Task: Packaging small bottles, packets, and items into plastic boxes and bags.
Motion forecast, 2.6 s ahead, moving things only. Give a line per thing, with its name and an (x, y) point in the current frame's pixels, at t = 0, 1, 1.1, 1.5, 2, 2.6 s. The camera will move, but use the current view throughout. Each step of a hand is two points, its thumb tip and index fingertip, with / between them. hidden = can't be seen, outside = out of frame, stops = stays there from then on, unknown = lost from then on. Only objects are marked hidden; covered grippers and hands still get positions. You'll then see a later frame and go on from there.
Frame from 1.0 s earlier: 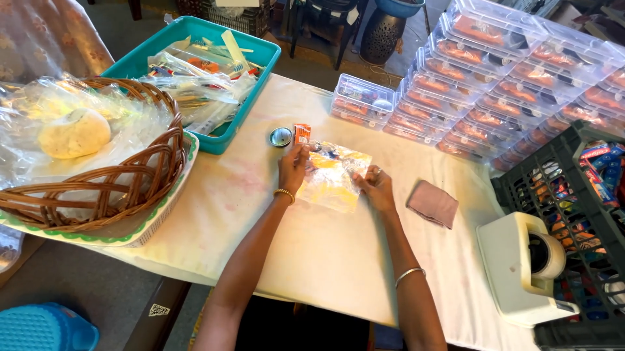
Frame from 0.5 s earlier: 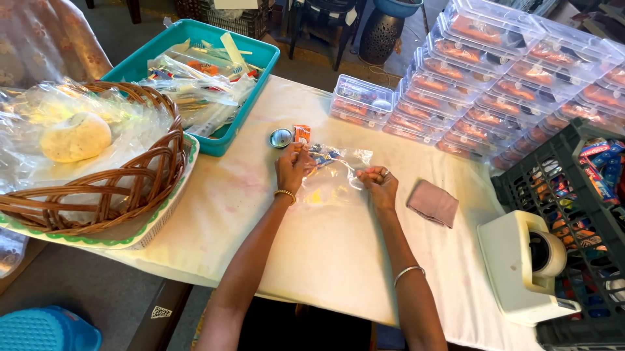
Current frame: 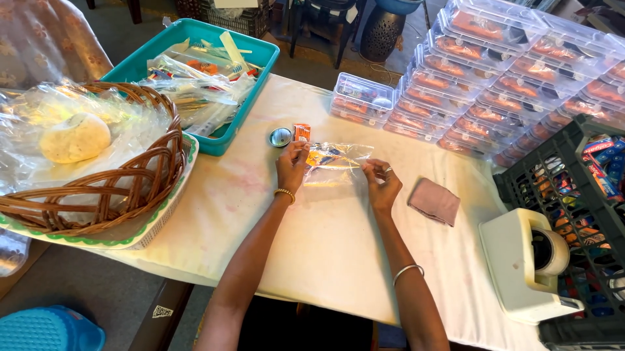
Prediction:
clear plastic bag: (336, 169) (329, 171) (330, 171) (328, 179) (337, 167) (329, 176)
left hand: (307, 146)/(306, 144) (295, 146)/(294, 141) (296, 145)/(297, 143) (308, 146)/(313, 143) (321, 152)/(312, 130) (313, 164)/(343, 152)
right hand: (365, 164)/(369, 162) (368, 164)/(361, 159) (368, 167)/(357, 161) (359, 175)/(336, 167) (336, 184)/(334, 152) (317, 198)/(334, 155)

